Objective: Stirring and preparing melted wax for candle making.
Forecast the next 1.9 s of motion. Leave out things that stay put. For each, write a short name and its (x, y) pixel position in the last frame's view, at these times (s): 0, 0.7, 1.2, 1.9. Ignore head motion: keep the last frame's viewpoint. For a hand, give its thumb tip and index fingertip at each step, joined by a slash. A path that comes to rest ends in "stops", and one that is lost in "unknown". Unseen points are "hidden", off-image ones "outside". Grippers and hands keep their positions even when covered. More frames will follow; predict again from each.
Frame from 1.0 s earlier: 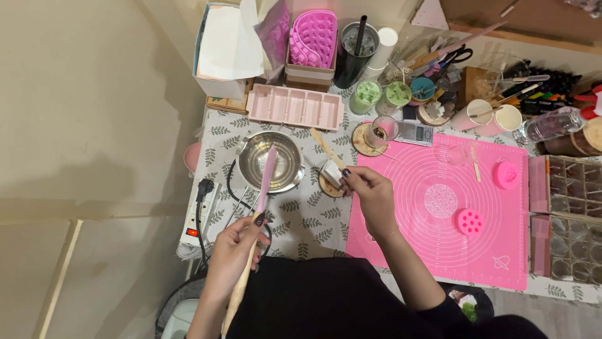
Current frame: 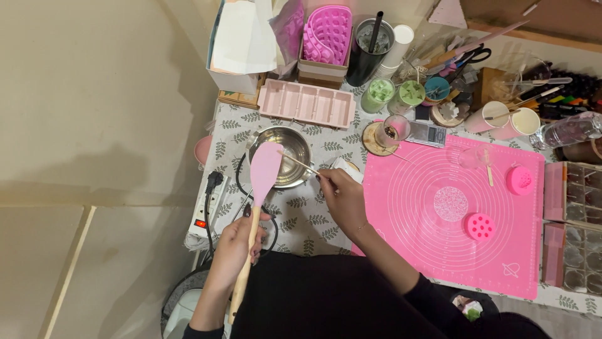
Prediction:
flat wooden stir stick: (301, 164) (302, 154) (307, 160) (313, 161)
left hand: (250, 217)/(268, 220) (252, 219)/(263, 218) (251, 216)/(243, 205) (249, 216)/(242, 207)
right hand: (319, 178)/(319, 173) (321, 169)/(317, 173) (328, 178)/(325, 182) (333, 179)/(333, 172)

